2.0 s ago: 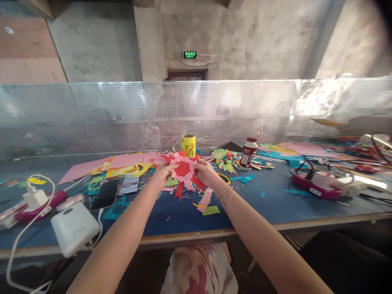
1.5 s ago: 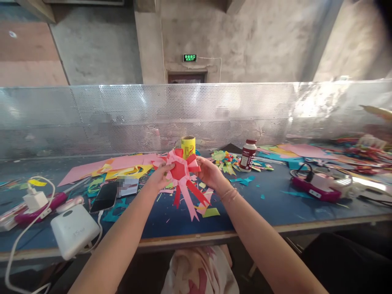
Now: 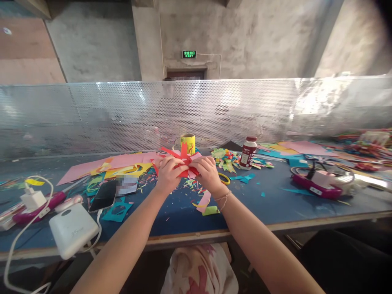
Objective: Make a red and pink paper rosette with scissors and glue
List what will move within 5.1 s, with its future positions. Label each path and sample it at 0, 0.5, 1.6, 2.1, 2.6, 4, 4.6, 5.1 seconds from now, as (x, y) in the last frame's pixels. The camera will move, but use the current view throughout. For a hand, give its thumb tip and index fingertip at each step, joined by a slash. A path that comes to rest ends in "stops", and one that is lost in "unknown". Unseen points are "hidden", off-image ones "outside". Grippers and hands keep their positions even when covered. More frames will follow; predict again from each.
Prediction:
red and pink paper rosette: (183, 165) (182, 164) (179, 161) (178, 169) (182, 172) (184, 181) (182, 175) (185, 168)
left hand: (182, 167)/(189, 168) (181, 168)/(190, 170) (176, 157)/(173, 157) (175, 162)/(170, 163) (180, 166)/(177, 165) (181, 165)/(180, 163) (176, 160)/(174, 158) (172, 159)/(176, 157)
right hand: (195, 169)/(185, 166) (192, 169)/(187, 165) (192, 161)/(200, 148) (190, 164)/(190, 166) (191, 164)/(190, 165) (188, 170)/(185, 162) (189, 168)/(190, 163) (193, 164)/(197, 160)

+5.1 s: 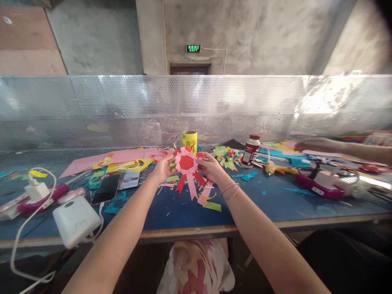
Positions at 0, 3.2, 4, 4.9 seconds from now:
red and pink paper rosette: (187, 164) (190, 182) stops
small pink paper loop: hidden (165, 149) (189, 159) (194, 167)
yellow hot glue gun: (277, 169) (277, 169) (277, 169) (277, 159)
left hand: (174, 155)/(178, 153) (170, 149)/(169, 149) (192, 156)/(187, 159) (196, 170)/(191, 166)

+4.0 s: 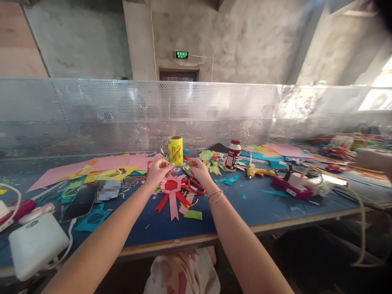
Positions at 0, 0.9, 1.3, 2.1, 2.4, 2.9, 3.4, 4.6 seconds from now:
small pink paper loop: (171, 166) (177, 173) (176, 175) (179, 177) (180, 178) (180, 178) (180, 178) (174, 172)
yellow hot glue gun: (257, 171) (255, 164) (255, 161) (212, 165) (206, 170) (205, 172) (205, 172) (225, 178)
left hand: (174, 163)/(168, 166) (178, 177)/(173, 173) (177, 178)/(172, 174) (182, 181)/(176, 177) (184, 182)/(178, 177) (184, 182)/(178, 177) (184, 181)/(178, 176) (175, 177)/(171, 172)

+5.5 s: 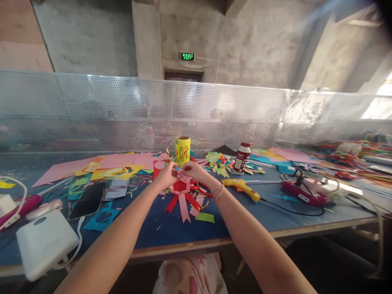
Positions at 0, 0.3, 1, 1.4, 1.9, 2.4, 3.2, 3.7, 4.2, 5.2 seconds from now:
red and pink paper rosette: (180, 188) (181, 189) (184, 190) (184, 191) (183, 177) (187, 178) (185, 172) (186, 168) (188, 168) (192, 168)
small pink paper loop: (182, 171) (191, 163) (195, 160) (195, 160) (203, 155) (203, 156) (207, 155) (199, 158) (199, 158) (202, 155)
red paper sheet with cutouts: (160, 168) (160, 168) (169, 170) (170, 171) (177, 160) (170, 151) (182, 162) (189, 178) (187, 176) (182, 173)
right hand: (180, 172)/(184, 173) (190, 161)/(193, 164) (194, 160)/(196, 158) (193, 161)/(196, 159) (202, 155)/(204, 154) (203, 157)/(204, 156) (207, 155)/(212, 155) (199, 158)/(203, 158) (198, 161)/(202, 159) (205, 154)/(207, 152)

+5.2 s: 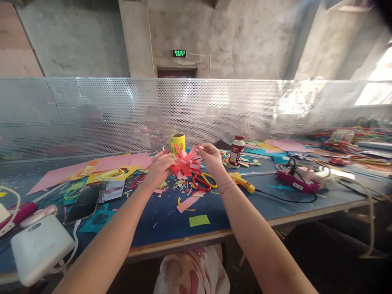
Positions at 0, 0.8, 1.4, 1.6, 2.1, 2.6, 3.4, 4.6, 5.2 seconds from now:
red and pink paper rosette: (183, 164) (182, 161) (180, 160) (180, 160) (178, 160) (180, 163) (181, 166) (177, 162) (171, 153)
small pink paper loop: (194, 151) (193, 152) (193, 152) (192, 154) (192, 156) (189, 156) hidden hidden (185, 151)
red paper sheet with cutouts: (176, 170) (169, 188) stops
left hand: (172, 166)/(177, 166) (171, 166)/(176, 163) (175, 165)/(175, 159) (174, 165)/(175, 160) (172, 163)/(170, 159) (175, 162)/(172, 157) (176, 161)/(173, 158) (171, 158)/(166, 156) (163, 160)/(167, 164)
right hand: (197, 149)/(199, 148) (196, 151)/(199, 150) (194, 152)/(198, 153) (193, 154)/(198, 155) (190, 157)/(193, 157) (191, 154)/(192, 155) (193, 153)/(194, 154) (196, 146)/(188, 155) (193, 153)/(195, 148)

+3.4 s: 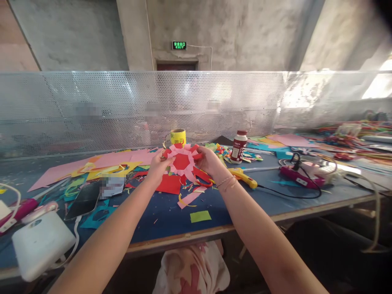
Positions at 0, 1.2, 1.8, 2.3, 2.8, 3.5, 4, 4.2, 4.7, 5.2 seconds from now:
red and pink paper rosette: (181, 162) (177, 157) (171, 148) (171, 150) (174, 152) (177, 153) stops
left hand: (177, 157)/(173, 153) (171, 153)/(166, 152) (163, 156)/(167, 160) (168, 160)/(170, 164) (171, 161)/(173, 166) (173, 162)/(174, 167) stops
right hand: (194, 148)/(194, 150) (197, 141)/(189, 150) (194, 148)/(196, 143) (185, 149)/(189, 153) (183, 152)/(186, 157) (186, 151)/(191, 147) (186, 153)/(189, 149) (186, 153)/(188, 149) (186, 153)/(190, 153) (183, 155)/(186, 152)

